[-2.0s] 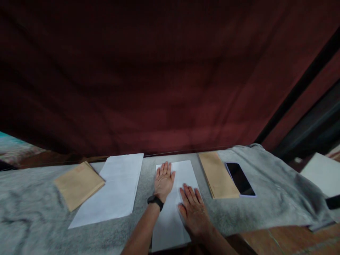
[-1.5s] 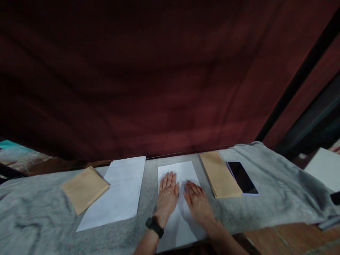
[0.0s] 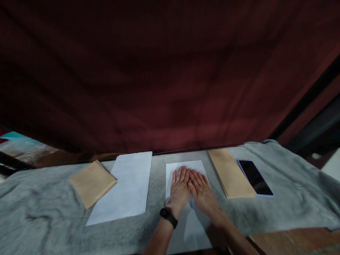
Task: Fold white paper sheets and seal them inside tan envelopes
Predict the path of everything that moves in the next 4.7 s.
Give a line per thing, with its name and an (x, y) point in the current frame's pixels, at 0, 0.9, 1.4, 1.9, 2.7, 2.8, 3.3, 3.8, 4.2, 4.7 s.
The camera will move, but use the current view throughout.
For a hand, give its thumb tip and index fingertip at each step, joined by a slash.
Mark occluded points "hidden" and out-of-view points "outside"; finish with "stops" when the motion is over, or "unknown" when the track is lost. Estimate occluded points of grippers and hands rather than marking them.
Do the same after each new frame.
white paper sheet: (189, 198) (189, 198) (189, 198) (190, 199) (189, 189) (189, 183) (189, 185) (189, 189) stops
left hand: (187, 182)/(188, 170) (172, 183)/(168, 172) (186, 203)/(185, 188) outside/(190, 216) (168, 200)/(171, 190) (170, 194)/(170, 187) (170, 194)/(166, 178) (169, 196)/(168, 182) (192, 198)/(193, 183) (184, 196)/(184, 181)
right hand: (192, 185)/(190, 174) (201, 186)/(203, 173) (202, 200)/(201, 185) (208, 199)/(203, 186) (211, 202)/(204, 193) (210, 196)/(206, 193) (210, 193)/(211, 180) (212, 196)/(209, 185) (194, 190)/(192, 178) (190, 193)/(190, 180)

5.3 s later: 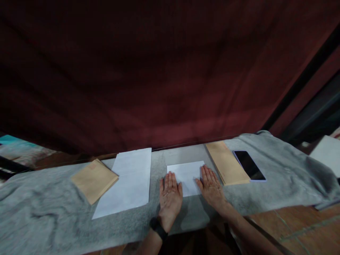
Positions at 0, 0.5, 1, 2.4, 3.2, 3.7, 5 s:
left hand: (178, 186)/(175, 174) (192, 176)/(188, 166) (186, 176)/(186, 166) (173, 179)/(170, 168) (184, 188)/(184, 174) (180, 187)/(175, 174) (214, 227)/(199, 196)
right hand: (198, 181)/(201, 168) (199, 181)/(201, 168) (190, 177)/(189, 166) (196, 176)/(201, 164) (191, 186)/(190, 172) (199, 185)/(202, 170) (190, 179)/(187, 170)

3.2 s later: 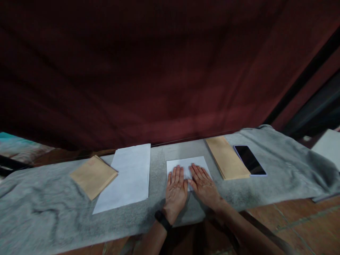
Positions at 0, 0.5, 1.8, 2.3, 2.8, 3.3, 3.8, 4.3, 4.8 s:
left hand: (183, 183)/(183, 169) (180, 182)/(174, 170) (213, 221)/(199, 191) (212, 219)/(199, 193) (208, 212)/(199, 197) (196, 182)/(191, 171) (189, 174)/(187, 164) (182, 173)/(178, 162) (176, 175)/(170, 165)
right hand: (190, 182)/(190, 168) (199, 180)/(202, 166) (189, 174)/(187, 165) (190, 177)/(187, 169) unknown

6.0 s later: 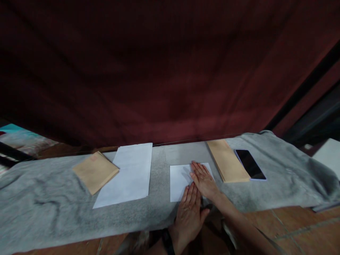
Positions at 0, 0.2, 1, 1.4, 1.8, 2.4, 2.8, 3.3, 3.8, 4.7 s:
white paper sheet: (192, 181) (192, 181) (192, 181) (192, 181) (190, 182) (190, 180) (203, 183) (203, 166) (188, 178) (188, 180)
left hand: (208, 211)/(201, 189) (201, 202)/(199, 184) (186, 185)/(180, 171) (178, 183)/(174, 172) (172, 176)/(170, 171) (179, 179)/(177, 176) (174, 167)/(182, 169) (192, 181)/(188, 172) (168, 180)/(164, 161) (187, 189)/(188, 176)
right hand: (192, 175)/(191, 165) (195, 175)/(195, 164) (198, 182)/(199, 169) (201, 182)/(205, 168) (200, 183)/(204, 168) (196, 188)/(197, 170) (206, 176)/(201, 165) (212, 170)/(206, 165) (209, 179)/(209, 167) (191, 187)/(189, 172)

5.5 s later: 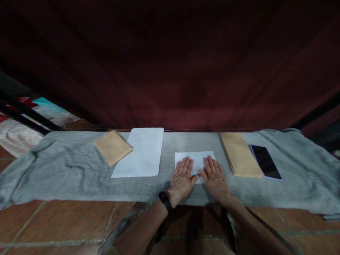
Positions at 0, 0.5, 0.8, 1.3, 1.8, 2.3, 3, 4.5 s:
left hand: (197, 176)/(192, 161) (187, 167)/(184, 156) (197, 167)/(194, 155) (195, 167)/(196, 155) (190, 166)/(188, 154) (188, 165)/(183, 154) (190, 163)/(186, 153) (183, 163)/(181, 153)
right hand: (203, 172)/(204, 160) (207, 172)/(214, 160) (204, 163)/(205, 153) (200, 163)/(201, 154) (198, 167)/(199, 156) (200, 166)/(202, 156) (199, 166)/(202, 156) (206, 165)/(210, 155)

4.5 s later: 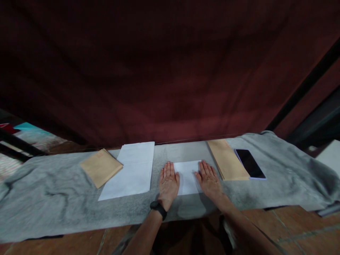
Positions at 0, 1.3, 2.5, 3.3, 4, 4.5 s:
left hand: (175, 175)/(172, 164) (178, 177)/(174, 167) (182, 177)/(179, 167) (187, 175)/(181, 165) (181, 176)/(177, 165) (180, 176)/(177, 164)
right hand: (197, 174)/(200, 163) (194, 178)/(196, 166) (188, 177)/(187, 167) (193, 175)/(193, 165) (198, 173)/(202, 162) (188, 178)/(188, 167)

